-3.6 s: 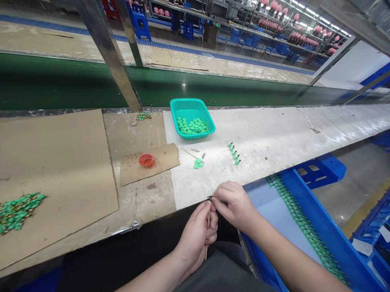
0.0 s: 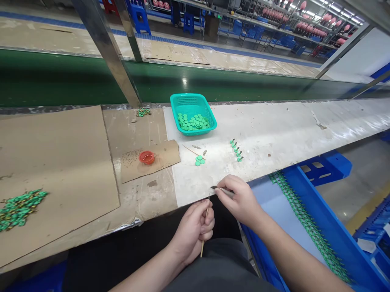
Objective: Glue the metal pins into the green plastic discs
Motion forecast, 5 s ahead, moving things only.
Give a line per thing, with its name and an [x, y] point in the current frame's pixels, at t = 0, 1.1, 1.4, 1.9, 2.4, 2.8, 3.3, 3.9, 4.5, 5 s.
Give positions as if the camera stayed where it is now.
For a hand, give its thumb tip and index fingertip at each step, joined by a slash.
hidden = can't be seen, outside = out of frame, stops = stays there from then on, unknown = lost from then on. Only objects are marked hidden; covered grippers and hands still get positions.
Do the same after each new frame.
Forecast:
small cream-handled knife: [224, 191] [220, 194] [220, 193] [220, 196] [220, 197] [222, 191] [222, 194] [221, 198] [221, 192] [219, 195]

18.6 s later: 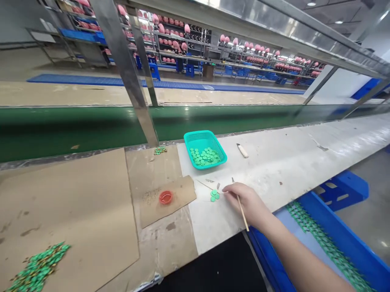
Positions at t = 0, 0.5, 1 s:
thin wooden applicator stick: [241, 207] [229, 202] [195, 238]
right hand: [226, 191]/[221, 192] [216, 194]/[215, 197] [181, 228]/[179, 234]

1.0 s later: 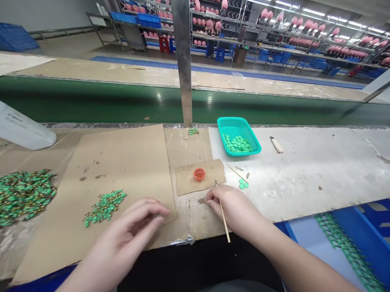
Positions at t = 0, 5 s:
thin wooden applicator stick: [223, 214] [222, 161]
right hand: [210, 202]/[209, 207] [203, 169]/[205, 175]

